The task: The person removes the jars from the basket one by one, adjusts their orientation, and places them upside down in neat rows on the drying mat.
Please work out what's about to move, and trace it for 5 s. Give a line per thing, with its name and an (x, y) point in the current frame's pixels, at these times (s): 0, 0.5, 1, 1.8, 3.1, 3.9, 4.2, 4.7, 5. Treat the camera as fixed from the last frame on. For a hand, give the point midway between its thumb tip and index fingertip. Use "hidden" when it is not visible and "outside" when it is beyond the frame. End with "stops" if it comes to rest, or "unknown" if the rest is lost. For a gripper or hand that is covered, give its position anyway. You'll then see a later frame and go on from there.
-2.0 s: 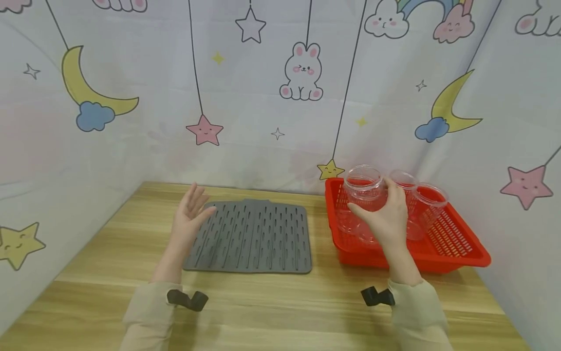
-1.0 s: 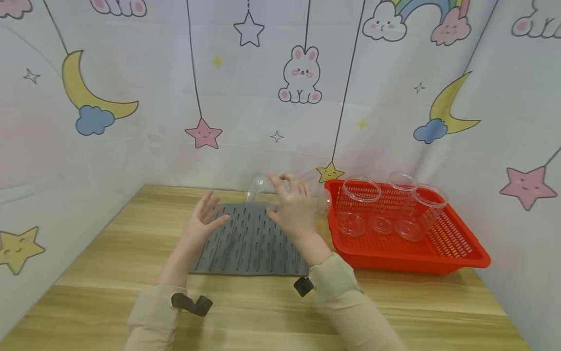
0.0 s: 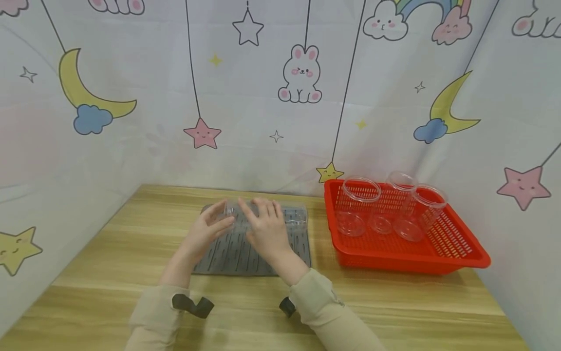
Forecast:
tall clear plastic jar: (266, 214) (261, 211) (257, 202) (255, 202) (235, 188) (222, 196) (220, 197) (216, 199) (215, 198)
left hand: (226, 208) (221, 206) (214, 201) (217, 200) (191, 203) (187, 227) (187, 231) stops
right hand: (240, 215) (244, 208) (297, 186) (281, 194) (249, 170) (226, 179) (222, 181) (217, 180) (213, 178)

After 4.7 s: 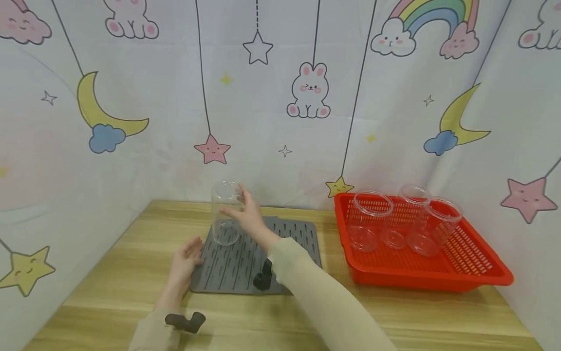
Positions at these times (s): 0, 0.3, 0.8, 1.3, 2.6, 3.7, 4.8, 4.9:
wide clear plastic jar: (435, 227) (435, 227) (435, 227) (435, 227) (435, 227) (435, 227) (439, 221) (443, 217)
right hand: (227, 194) (223, 192) (221, 192) (229, 191) (420, 166) unknown

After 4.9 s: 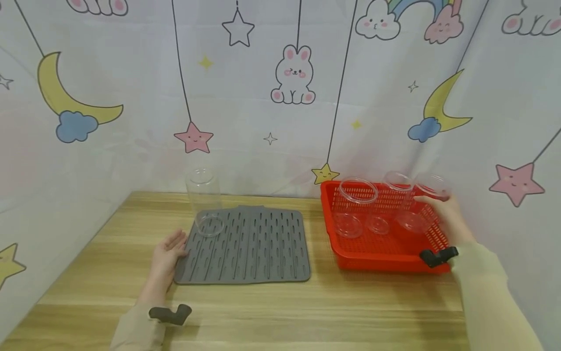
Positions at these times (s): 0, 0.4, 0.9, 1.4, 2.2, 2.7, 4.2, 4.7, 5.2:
wide clear plastic jar: (423, 204) (439, 184) (405, 157) (339, 182) (299, 219) (297, 220) (296, 204) (291, 200) (285, 193)
left hand: (181, 240) (178, 230) (191, 209) (238, 194) (271, 208) (270, 210) (263, 201) (249, 196) (204, 198)
right hand: (420, 191) (437, 169) (394, 147) (316, 176) (275, 220) (273, 220) (317, 194) (313, 187) (297, 176)

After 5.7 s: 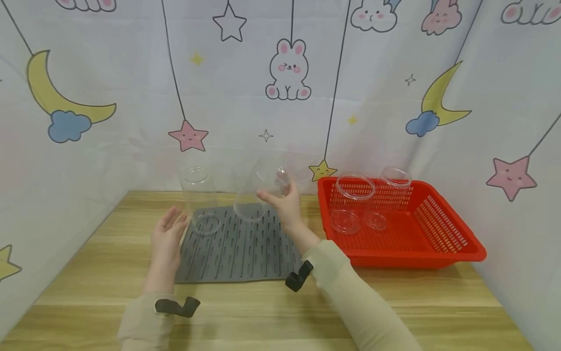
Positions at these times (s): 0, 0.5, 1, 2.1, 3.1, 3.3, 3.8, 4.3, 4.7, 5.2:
wide clear plastic jar: (262, 191) (249, 200) (240, 203) stops
left hand: (178, 213) (176, 227) (177, 232) (177, 239) stops
right hand: (266, 180) (252, 187) (243, 190) (238, 192) (245, 185) (255, 179) (309, 161) (369, 161) (398, 166) (395, 176)

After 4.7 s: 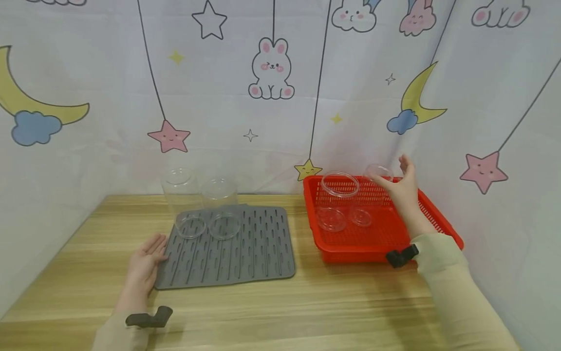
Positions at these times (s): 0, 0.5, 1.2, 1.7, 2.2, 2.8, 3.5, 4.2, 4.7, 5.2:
slim clear plastic jar: (370, 196) (370, 196) (370, 196) (371, 196) (380, 196) (388, 179) (333, 183) (296, 214) stops
right hand: (381, 163) (378, 173) (367, 179) (368, 179) (376, 176) (377, 156) (311, 173) (268, 211) (263, 215) (263, 216)

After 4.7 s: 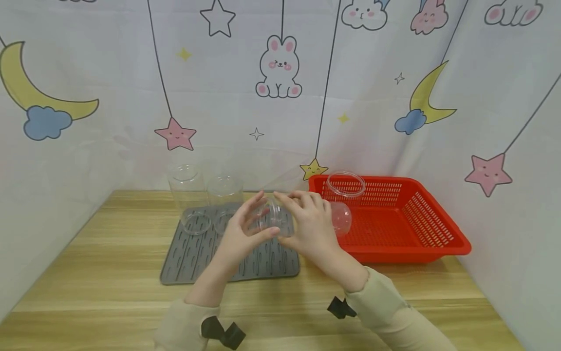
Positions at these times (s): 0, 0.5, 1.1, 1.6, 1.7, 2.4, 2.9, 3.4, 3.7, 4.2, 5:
slim clear plastic jar: (304, 216) (304, 216) (298, 211) (295, 200) (293, 199) (292, 200) (291, 194) (289, 188) (286, 189) (276, 194) (268, 199)
left hand: (267, 208) (266, 210) (259, 209) (249, 203) (247, 201) (247, 200) (242, 199) (220, 197) (190, 197) (165, 206) (163, 223)
right hand: (271, 215) (271, 216) (281, 205) (331, 183) (333, 184) (321, 183) (320, 177) (309, 171) (298, 170) (279, 178) (267, 182)

